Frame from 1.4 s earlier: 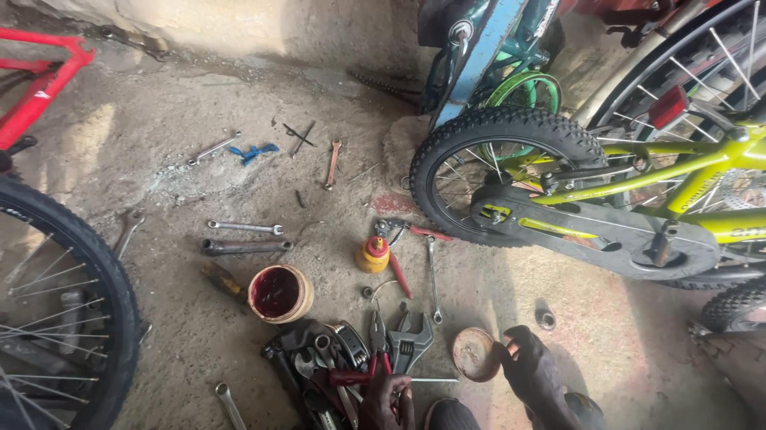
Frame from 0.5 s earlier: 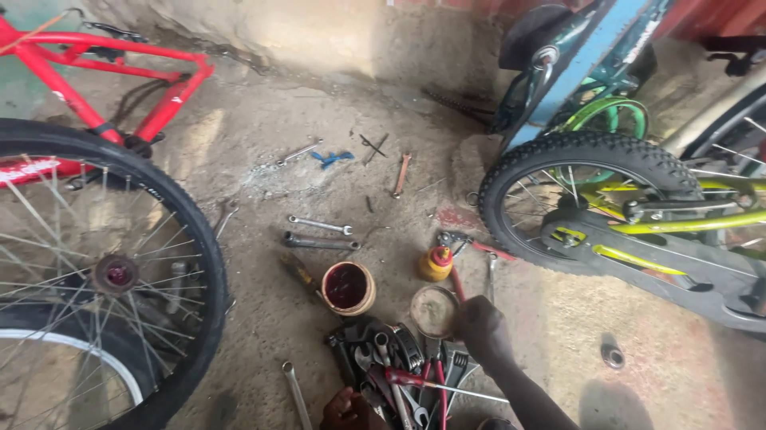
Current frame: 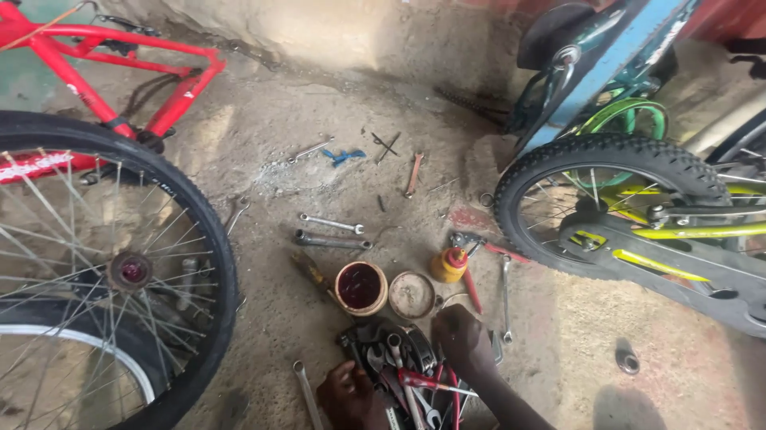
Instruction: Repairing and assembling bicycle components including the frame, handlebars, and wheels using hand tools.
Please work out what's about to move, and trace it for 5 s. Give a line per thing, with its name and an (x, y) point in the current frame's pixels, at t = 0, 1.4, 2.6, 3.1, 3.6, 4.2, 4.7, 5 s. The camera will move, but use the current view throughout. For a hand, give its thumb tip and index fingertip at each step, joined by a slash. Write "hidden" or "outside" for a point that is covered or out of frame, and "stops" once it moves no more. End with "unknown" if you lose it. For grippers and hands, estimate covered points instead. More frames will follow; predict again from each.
red-handled screwdriver: (440, 386) (510, 340) (520, 348) stops
bunch of wrenches and red pliers: (412, 380) (412, 380) (420, 365) (484, 349) (513, 299) (506, 306) stops
dark dirty rag: (365, 338) (365, 338) (365, 338) (365, 338) (382, 339) (358, 363) (267, 366) (261, 360)
curved black and chrome metal part: (419, 349) (419, 349) (419, 349) (419, 349) (419, 349) (459, 324) (511, 301) (502, 296)
left hand: (359, 372)/(348, 365) (409, 393)/(389, 390) unknown
right hand: (442, 324)/(440, 327) (499, 338)/(498, 329) (422, 399)/(434, 389) (476, 358)/(471, 354) (497, 316)/(517, 297) (458, 334)/(469, 330) (512, 312)/(513, 336) (510, 313)/(518, 302)

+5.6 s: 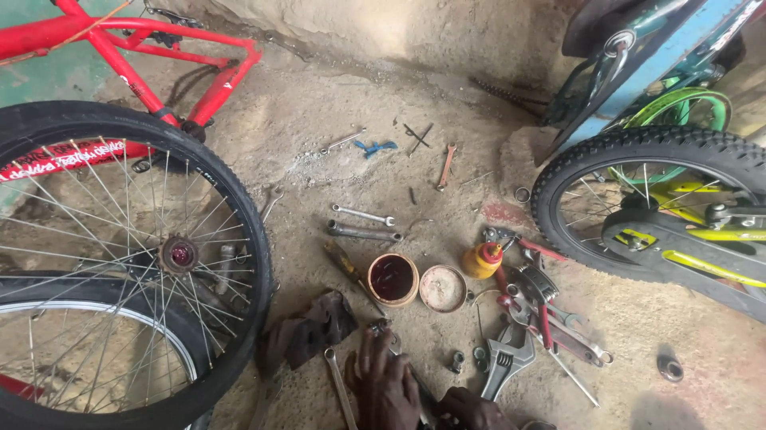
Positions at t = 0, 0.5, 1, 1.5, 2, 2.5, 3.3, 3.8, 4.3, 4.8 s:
open jar of red grease: (393, 279) (393, 279) (393, 279) (391, 285) (366, 278) (311, 283) stops
yellow oil bottle with red cap: (482, 259) (482, 259) (482, 259) (474, 267) (592, 273) (622, 294) stops
dark hammer with a silver wrench: (382, 334) (388, 349) (384, 333) stops
left hand: (410, 373)/(409, 369) (416, 382)/(414, 372) (416, 325)/(354, 282) (410, 306)/(369, 266) (395, 291)/(344, 275) (337, 282)/(287, 281) (413, 346)/(396, 327) (432, 365)/(420, 360) (438, 368)/(424, 362) (440, 374)/(423, 361)
right hand: (447, 416)/(440, 417) (453, 404)/(450, 412) (496, 315)/(504, 302) (465, 280)/(486, 258) (575, 287)/(611, 272) (610, 311)/(650, 307) (533, 291)/(558, 260) (510, 263)/(519, 262) (503, 270)/(495, 257) (514, 255)/(503, 241)

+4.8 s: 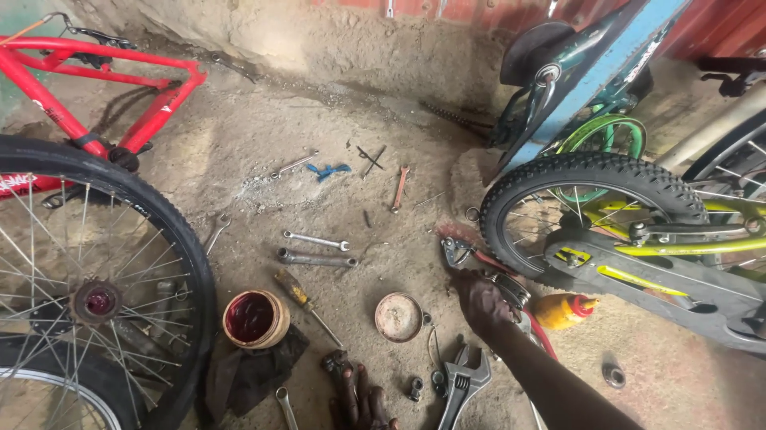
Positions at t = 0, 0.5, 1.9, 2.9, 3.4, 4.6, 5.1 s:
bunch of wrenches and red pliers: (536, 332) (536, 332) (536, 332) (507, 379) (500, 385) (497, 408) (497, 408)
red-handled cable cutters: (462, 256) (462, 256) (462, 256) (462, 256) (462, 256) (462, 256) (464, 292)
left hand: (399, 407)/(382, 393) (398, 410)/(382, 396) (398, 403)/(382, 393) (402, 402)/(378, 393) (377, 383)/(378, 393) (403, 306)/(398, 299) (396, 371)/(402, 364)
right hand: (465, 276)/(453, 263) (456, 285)/(453, 282) (458, 287)/(485, 265) (499, 364)/(515, 344) (496, 379)/(498, 363) (456, 283)/(459, 241) (481, 274)/(481, 281)

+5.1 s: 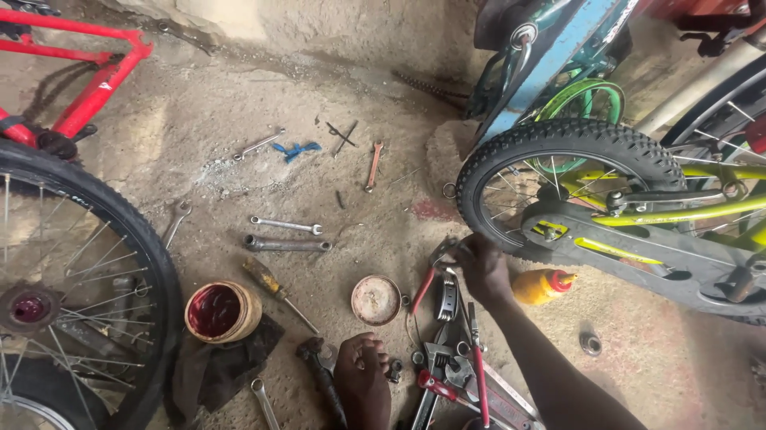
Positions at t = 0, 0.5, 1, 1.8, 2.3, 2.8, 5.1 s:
red-handled cable cutters: (438, 265) (455, 285) (397, 308) (457, 260) stops
left hand: (372, 348)/(377, 340) (489, 352)/(452, 272) (429, 345)/(428, 340) (397, 341)/(392, 326) (299, 387)/(294, 381) (284, 378)/(282, 371) (267, 365)/(282, 365)
right hand: (456, 246)/(457, 253) (451, 270)/(447, 266) (417, 295)/(402, 285) (451, 260)/(466, 246) (430, 298)/(432, 290) (428, 296)/(429, 284) (386, 241)/(388, 228)

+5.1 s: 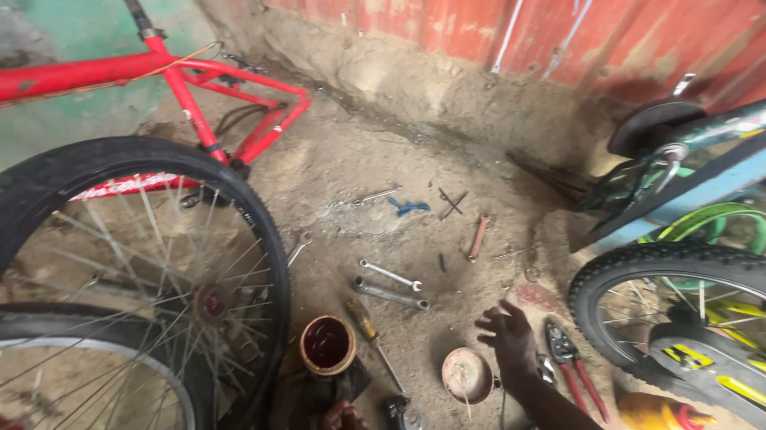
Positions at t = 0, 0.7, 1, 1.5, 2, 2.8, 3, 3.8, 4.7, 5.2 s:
dark dirty rag: (333, 389) (327, 381) (324, 377) (327, 381) (336, 394) (335, 394) (340, 395) (423, 392) outside outside
open jar of red grease: (327, 345) (345, 341) (434, 289) (522, 302) stops
dark hammer with a silver wrench: (403, 414) (403, 414) (403, 414) (403, 414) (403, 414) (403, 414) (403, 414) hidden (413, 428) outside
left hand: (333, 399)/(346, 404) (338, 374)/(323, 361) (314, 399)/(299, 391) (316, 410)/(302, 404) (310, 415)/(302, 419) (313, 420)/(305, 423) (312, 419)/(305, 424) (432, 386)/(428, 379) unknown
right hand: (496, 316)/(498, 302) (339, 368)/(358, 294) (448, 270)/(446, 260) (465, 298)/(472, 274) (439, 298)/(437, 299) (444, 315)/(447, 313) (461, 344)/(469, 350) (424, 374)/(410, 365) outside outside

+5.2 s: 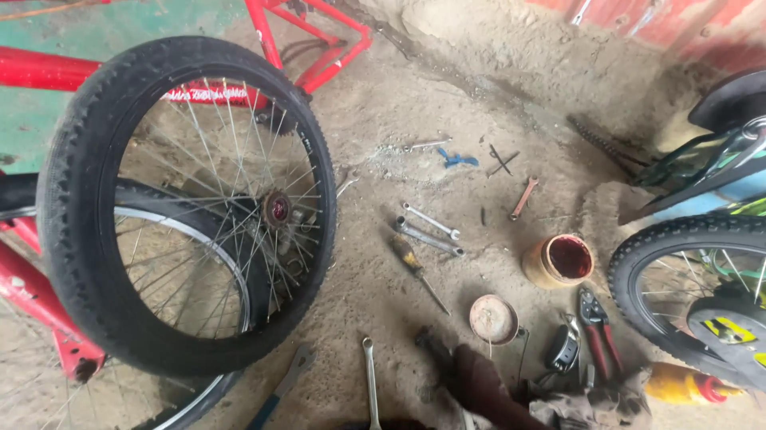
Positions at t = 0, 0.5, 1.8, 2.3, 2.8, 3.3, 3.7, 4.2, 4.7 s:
dark hammer with a silver wrench: (445, 362) (527, 348) hidden hidden hidden hidden hidden hidden hidden
tapered black piece: hidden (414, 407) (454, 387) (454, 387) (454, 387) (454, 387) (454, 387) hidden hidden
right hand: (450, 370)/(460, 365) (507, 356)/(510, 350) unknown

